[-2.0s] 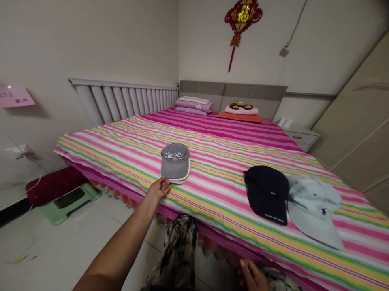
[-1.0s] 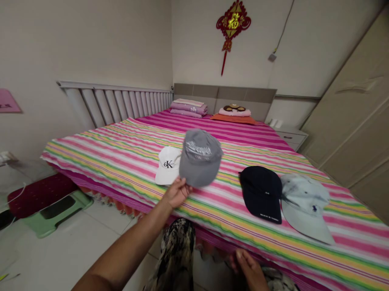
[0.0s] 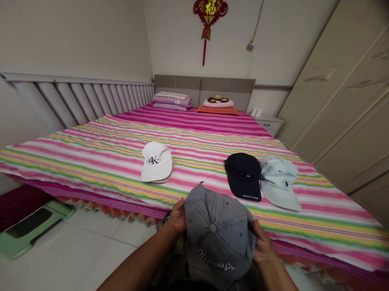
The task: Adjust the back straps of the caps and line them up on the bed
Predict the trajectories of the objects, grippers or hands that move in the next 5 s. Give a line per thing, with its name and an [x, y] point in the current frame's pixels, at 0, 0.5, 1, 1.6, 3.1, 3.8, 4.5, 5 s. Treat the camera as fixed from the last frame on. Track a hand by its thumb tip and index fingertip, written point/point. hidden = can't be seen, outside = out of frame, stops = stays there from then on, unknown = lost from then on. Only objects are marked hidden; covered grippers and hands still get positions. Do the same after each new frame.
gray baseball cap with "Always" lettering: [219, 234] [225, 243] [223, 262] [223, 277] [217, 269] [217, 270] [216, 267] [215, 265]
left hand: [188, 195]/[199, 196] [200, 210]/[205, 204] [213, 208]/[216, 208] [221, 218]/[222, 218] [218, 216]/[216, 206] [220, 223]/[216, 210] [221, 229]/[219, 214] [219, 225]/[217, 213]
right hand: [252, 219]/[236, 219] [267, 242]/[246, 223] [269, 250]/[262, 244] [255, 240]/[256, 238] [227, 217]/[226, 226] [223, 217]/[226, 227] [223, 219]/[227, 229] [221, 219]/[221, 224]

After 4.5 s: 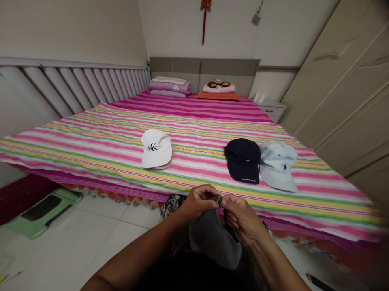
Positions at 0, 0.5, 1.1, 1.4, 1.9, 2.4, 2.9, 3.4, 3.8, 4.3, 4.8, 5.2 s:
left hand: [219, 207]/[217, 194] [217, 204]/[216, 193] [218, 207]/[215, 195] [215, 203]/[214, 193] [217, 207]/[216, 200] [218, 207]/[217, 199] [218, 198]/[211, 199] [211, 195]/[204, 194] [211, 197]/[206, 197] [217, 197]/[216, 192] [217, 209]/[218, 210] [217, 208]/[216, 210]
right hand: [221, 198]/[225, 207] [220, 199]/[219, 203] [220, 195]/[221, 205] [219, 202]/[222, 198] [219, 200]/[223, 199] [217, 203]/[218, 196] [217, 205]/[215, 194] [218, 203]/[217, 198] [218, 206]/[217, 203] [224, 196]/[225, 200] [221, 199]/[223, 204] [223, 196]/[226, 197]

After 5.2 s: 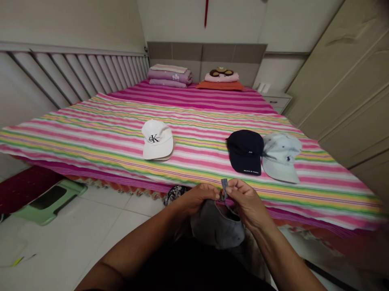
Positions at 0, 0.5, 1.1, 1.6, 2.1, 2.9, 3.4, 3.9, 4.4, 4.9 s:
left hand: [220, 198]/[218, 200] [222, 199]/[219, 201] [220, 198]/[217, 199] [219, 195]/[215, 195] [221, 194]/[218, 195] [224, 198]/[220, 200] [221, 199]/[218, 199] [219, 199]/[216, 192] [220, 195]/[216, 194] [224, 204]/[218, 195]
right hand: [226, 187]/[228, 187] [228, 184]/[229, 193] [224, 191]/[229, 196] [222, 188]/[228, 192] [225, 184]/[230, 190] [227, 195]/[228, 196] [220, 210]/[220, 189] [222, 202]/[222, 196] [221, 202]/[223, 200] [222, 202]/[226, 200]

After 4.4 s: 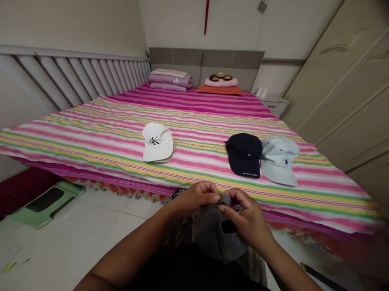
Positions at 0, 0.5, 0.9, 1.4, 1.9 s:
left hand: [219, 197]/[216, 196] [223, 206]/[218, 197] [218, 197]/[215, 198] [208, 194]/[204, 194] [219, 199]/[211, 201]

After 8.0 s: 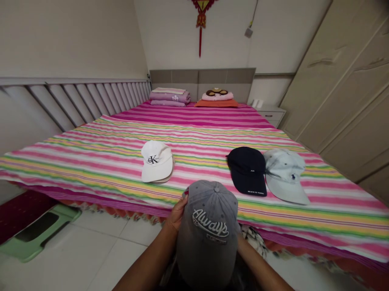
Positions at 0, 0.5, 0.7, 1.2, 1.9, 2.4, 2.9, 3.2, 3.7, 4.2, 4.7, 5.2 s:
gray baseball cap with "Always" lettering: [208, 230] [203, 230] [214, 230] [217, 206] [210, 163] [213, 166] [213, 166] [214, 167] [214, 170] [214, 171] [212, 169] [213, 167]
left hand: [191, 197]/[198, 195] [188, 193]/[197, 191] [184, 197]/[197, 196] [189, 205]/[193, 200] [201, 165]/[200, 160] [201, 171]/[202, 167] unknown

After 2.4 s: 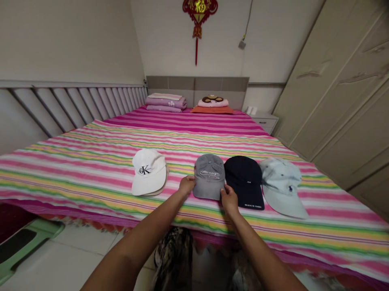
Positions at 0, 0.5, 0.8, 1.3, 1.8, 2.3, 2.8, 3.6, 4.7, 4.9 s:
right hand: [221, 187]/[221, 185] [215, 204]/[214, 195] [217, 207]/[216, 197] [217, 208]/[216, 198] [217, 208]/[216, 198] [217, 207]/[215, 198] [217, 205]/[215, 197] [219, 227]/[216, 223] [210, 257]/[207, 264] [209, 260]/[205, 263]

